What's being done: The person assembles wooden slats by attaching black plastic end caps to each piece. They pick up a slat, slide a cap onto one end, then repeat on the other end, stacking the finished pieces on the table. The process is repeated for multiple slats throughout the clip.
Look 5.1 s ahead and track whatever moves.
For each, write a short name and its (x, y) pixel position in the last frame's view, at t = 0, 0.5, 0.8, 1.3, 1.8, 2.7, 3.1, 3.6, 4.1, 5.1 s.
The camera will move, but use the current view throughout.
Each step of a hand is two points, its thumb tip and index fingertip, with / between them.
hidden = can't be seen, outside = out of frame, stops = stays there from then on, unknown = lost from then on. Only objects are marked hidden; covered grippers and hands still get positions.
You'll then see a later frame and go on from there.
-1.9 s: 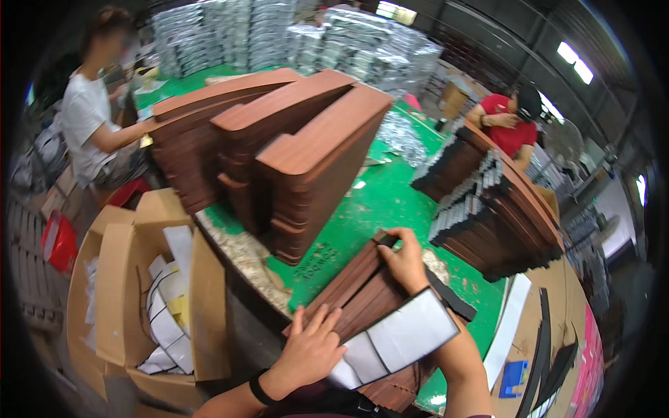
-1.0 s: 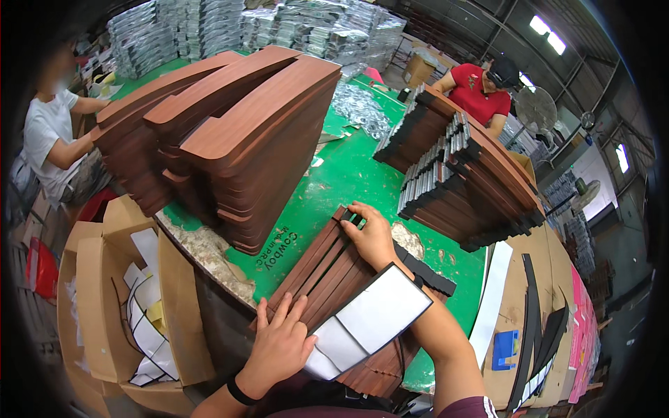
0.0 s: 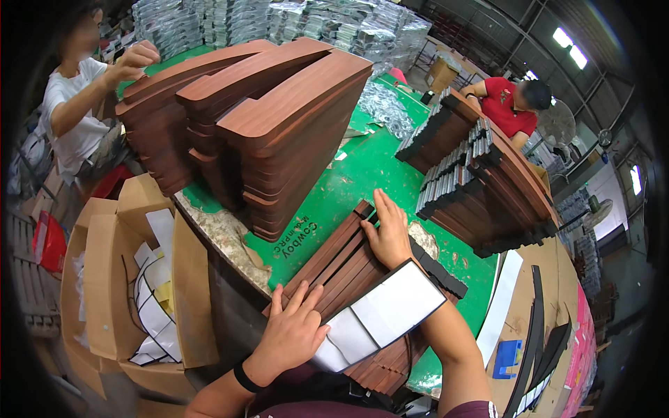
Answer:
black foam pad sheet with white backing: (371, 321) (369, 316) (348, 281) (287, 348) (284, 355) (309, 332) (294, 316) (313, 357) (328, 342) (328, 340)
small black foam pad: hidden hidden hidden hidden hidden hidden (315, 382) (390, 188) (359, 203) (356, 205)
left hand: (327, 330)/(311, 325) (325, 324)/(310, 320) (310, 329)/(297, 332) (259, 304)/(266, 306) (215, 284)/(250, 281) (290, 301)/(305, 303) (257, 276)/(263, 277) (291, 355)/(278, 351) (316, 332)/(299, 323) (317, 331)/(299, 323)
right hand: (362, 224)/(374, 192) (353, 223)/(365, 191) (369, 213)/(378, 187) (318, 378)/(302, 361) (293, 353)/(318, 290) (319, 342)/(316, 341) (326, 391)/(326, 391) (382, 193)/(390, 183) (355, 209)/(363, 194) (354, 213)/(362, 196)

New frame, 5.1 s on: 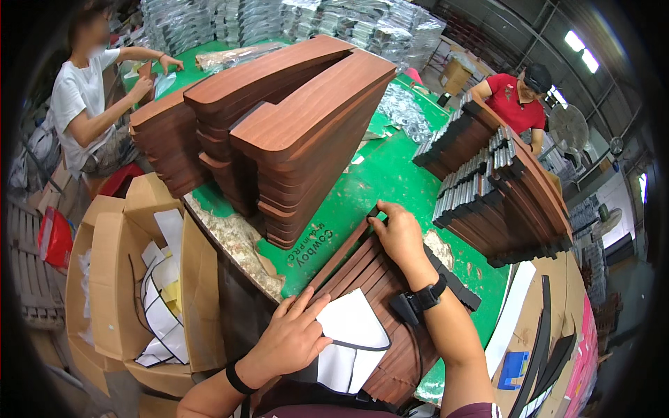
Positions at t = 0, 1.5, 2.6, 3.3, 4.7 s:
black foam pad sheet with white backing: (341, 351) hidden (347, 346) (347, 346) (419, 360)
right hand: (371, 222)/(380, 204) (375, 226)/(385, 208) (378, 228)/(390, 213) (378, 227)/(388, 206) outside/(344, 381)

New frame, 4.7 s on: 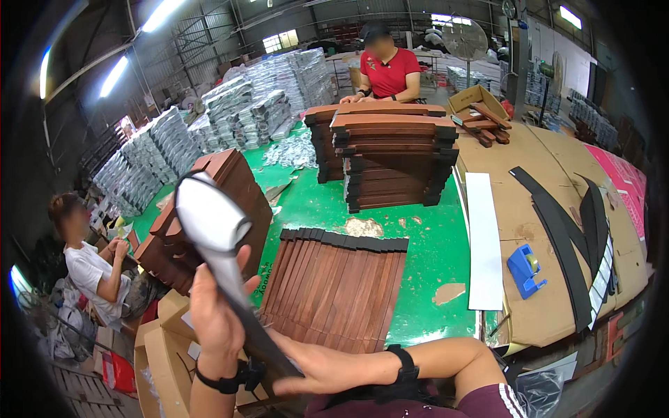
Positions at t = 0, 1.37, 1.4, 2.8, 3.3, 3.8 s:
black foam pad sheet with white backing: (232, 277) (482, 234) stops
left hand: (202, 265)/(215, 240) (281, 325)/(271, 305) (284, 324)/(273, 305) (296, 325)/(281, 308) (296, 323)/(281, 306) (282, 344)/(248, 321)
right hand: (280, 384)/(266, 333) (466, 217)/(468, 202) (446, 221)/(447, 205) (310, 238)/(304, 219) (315, 247)/(310, 217) (324, 266)/(308, 225)

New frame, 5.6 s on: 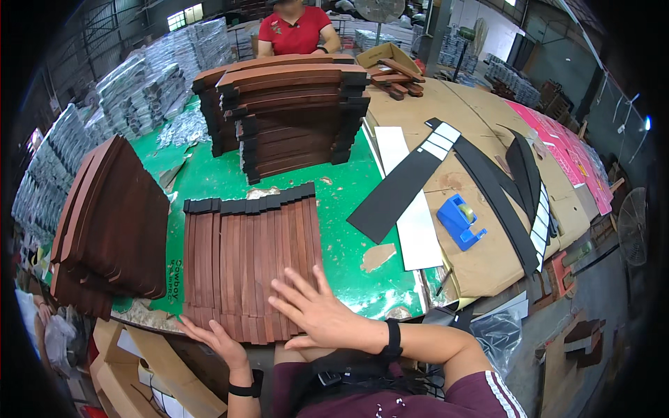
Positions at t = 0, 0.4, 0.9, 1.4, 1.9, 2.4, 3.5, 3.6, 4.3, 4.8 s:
black foam pad sheet with white backing: (413, 214) (413, 214) (413, 214) (435, 245) (446, 175) outside (306, 403) (309, 401) (327, 390) (343, 374)
left hand: (210, 321)/(181, 316) (245, 333)/(204, 325) (291, 333)/(248, 315) (327, 322)/(314, 290) (313, 336)/(301, 316) outside (313, 383)/(307, 375) (315, 380)/(309, 371) (335, 350)/(329, 334) (341, 339)/(328, 337)
right hand: (286, 344)/(272, 296) (292, 340)/(281, 290) (410, 269)/(418, 252) (485, 238)/(481, 232) (542, 217)/(533, 210) (513, 349)/(504, 342) (314, 385)/(302, 356) (316, 371)/(306, 355) (351, 339)/(340, 338) (346, 320)/(330, 284)

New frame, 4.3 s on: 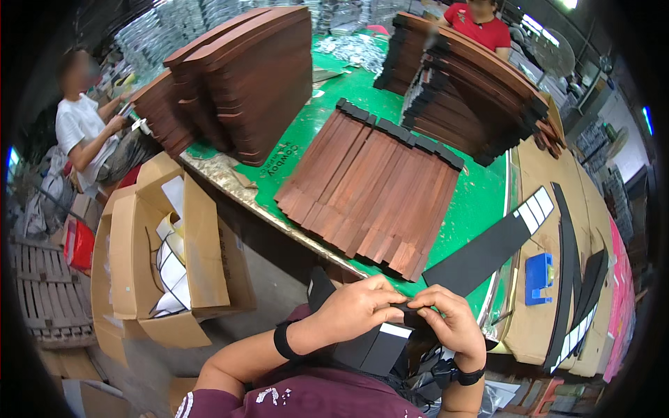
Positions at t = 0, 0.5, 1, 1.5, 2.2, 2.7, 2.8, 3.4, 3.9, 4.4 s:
black foam pad sheet with white backing: (366, 347) (406, 335) (431, 322) (437, 316) (444, 314) (446, 316) (445, 317) (435, 328) stops
small black foam pad: (406, 307) (407, 296) (415, 277) (410, 274) (412, 276) (412, 276) (410, 277) (409, 277) (412, 268) (411, 270)
left hand: (397, 314)/(402, 296) (407, 308)/(398, 298) (421, 291)/(406, 284) (415, 285)/(402, 280) (413, 287)/(401, 283) (411, 284)/(401, 281) (408, 286)/(400, 281) (410, 289)/(399, 285) (411, 283)/(398, 278) (415, 282)/(399, 277)
right hand: (418, 313)/(411, 305) (414, 295)/(429, 254) (411, 297)/(423, 256) (409, 292)/(424, 249) (409, 294)/(426, 252) (410, 291)/(419, 252) (410, 291)/(415, 256) (409, 291)/(413, 257) (409, 289)/(434, 241) (408, 289)/(431, 245)

